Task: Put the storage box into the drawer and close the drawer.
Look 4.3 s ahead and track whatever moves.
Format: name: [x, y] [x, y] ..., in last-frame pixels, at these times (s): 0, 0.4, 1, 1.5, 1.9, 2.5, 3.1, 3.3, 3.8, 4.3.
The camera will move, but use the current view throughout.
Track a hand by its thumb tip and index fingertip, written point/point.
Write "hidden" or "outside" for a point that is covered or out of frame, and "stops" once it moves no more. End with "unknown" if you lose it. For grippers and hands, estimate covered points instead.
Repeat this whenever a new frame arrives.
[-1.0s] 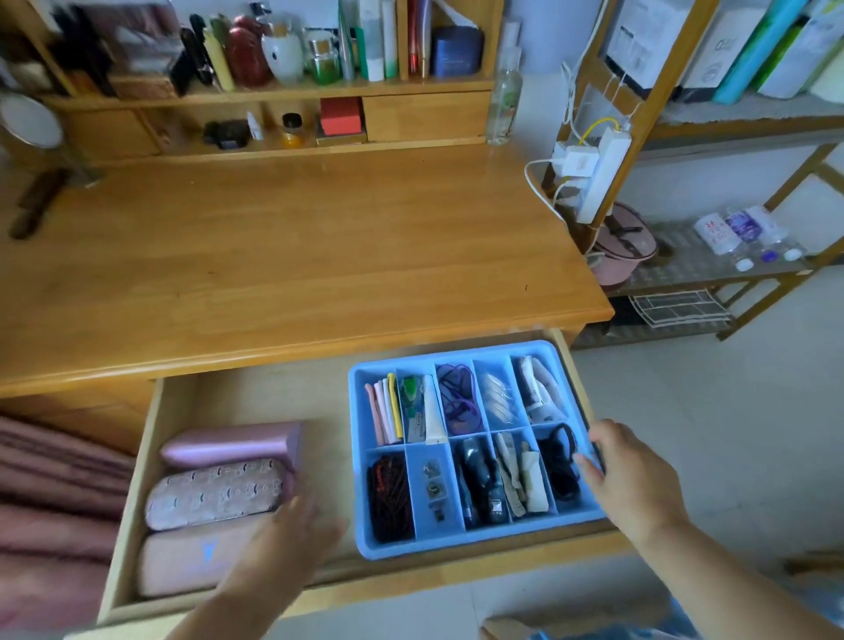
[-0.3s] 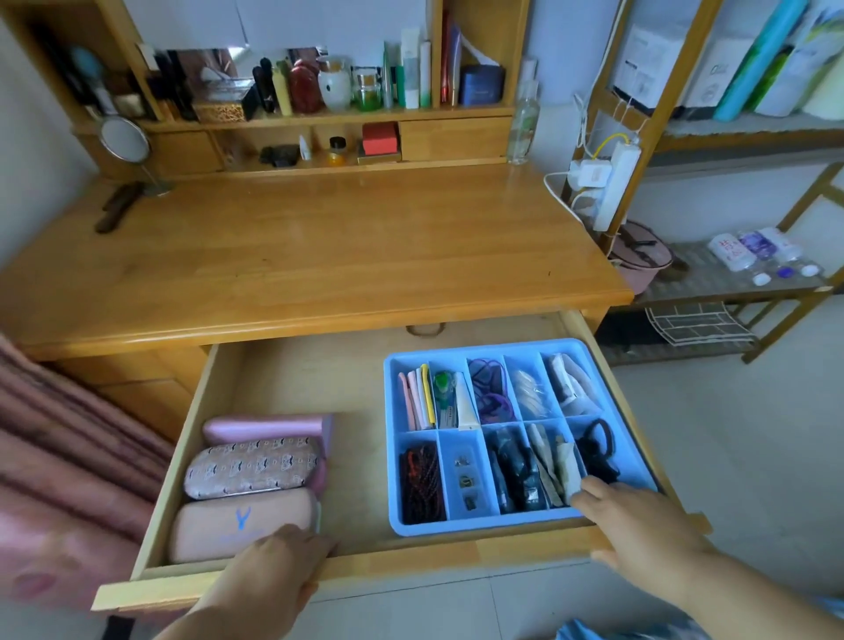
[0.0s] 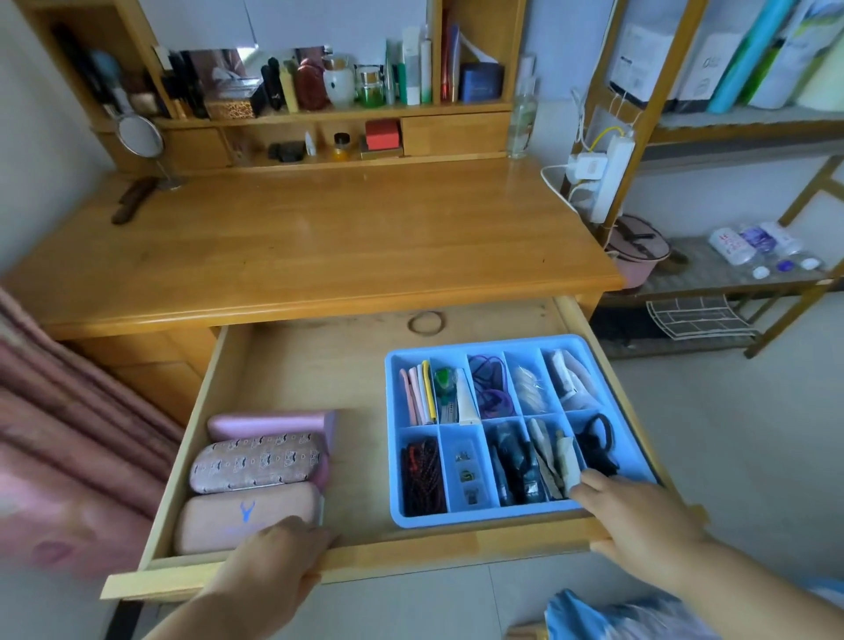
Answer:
tan hair tie: [426, 322] [426, 322] [426, 322] [401, 346] [380, 366] [497, 469] [475, 417] [472, 418] [504, 403] [606, 459]
left hand: [327, 563]/[352, 517] [320, 591]/[342, 527] [340, 407]/[349, 410] [403, 337]/[408, 301] [356, 385]/[372, 376] [487, 479]/[487, 489] [474, 485]/[488, 484] [453, 494]/[463, 486] [437, 489]/[438, 492] [433, 499]/[433, 490]
right hand: [581, 531]/[566, 492] [577, 518]/[558, 477] [528, 430]/[551, 445] [474, 448]/[476, 442] [474, 460]/[477, 451] [533, 481]/[527, 480] [589, 429]/[581, 423] [498, 421]/[495, 409] [531, 391]/[526, 399] [617, 469]/[613, 467]

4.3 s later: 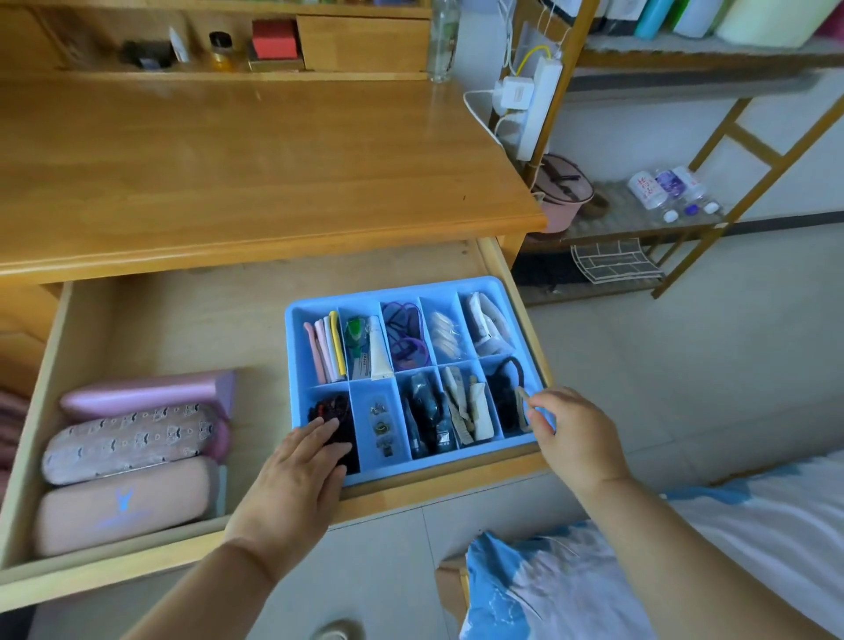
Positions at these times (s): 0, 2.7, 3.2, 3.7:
wooden drawer: [283, 389] [313, 305] [313, 293] hidden
tan hair tie: [522, 406] [446, 240] hidden hidden
left hand: [340, 467]/[344, 455] [156, 385]/[90, 345] [169, 343]/[108, 295] [161, 335]/[110, 298]
right hand: [533, 414]/[530, 413] [422, 300]/[452, 271] [412, 273]/[436, 243] [406, 261]/[412, 230]

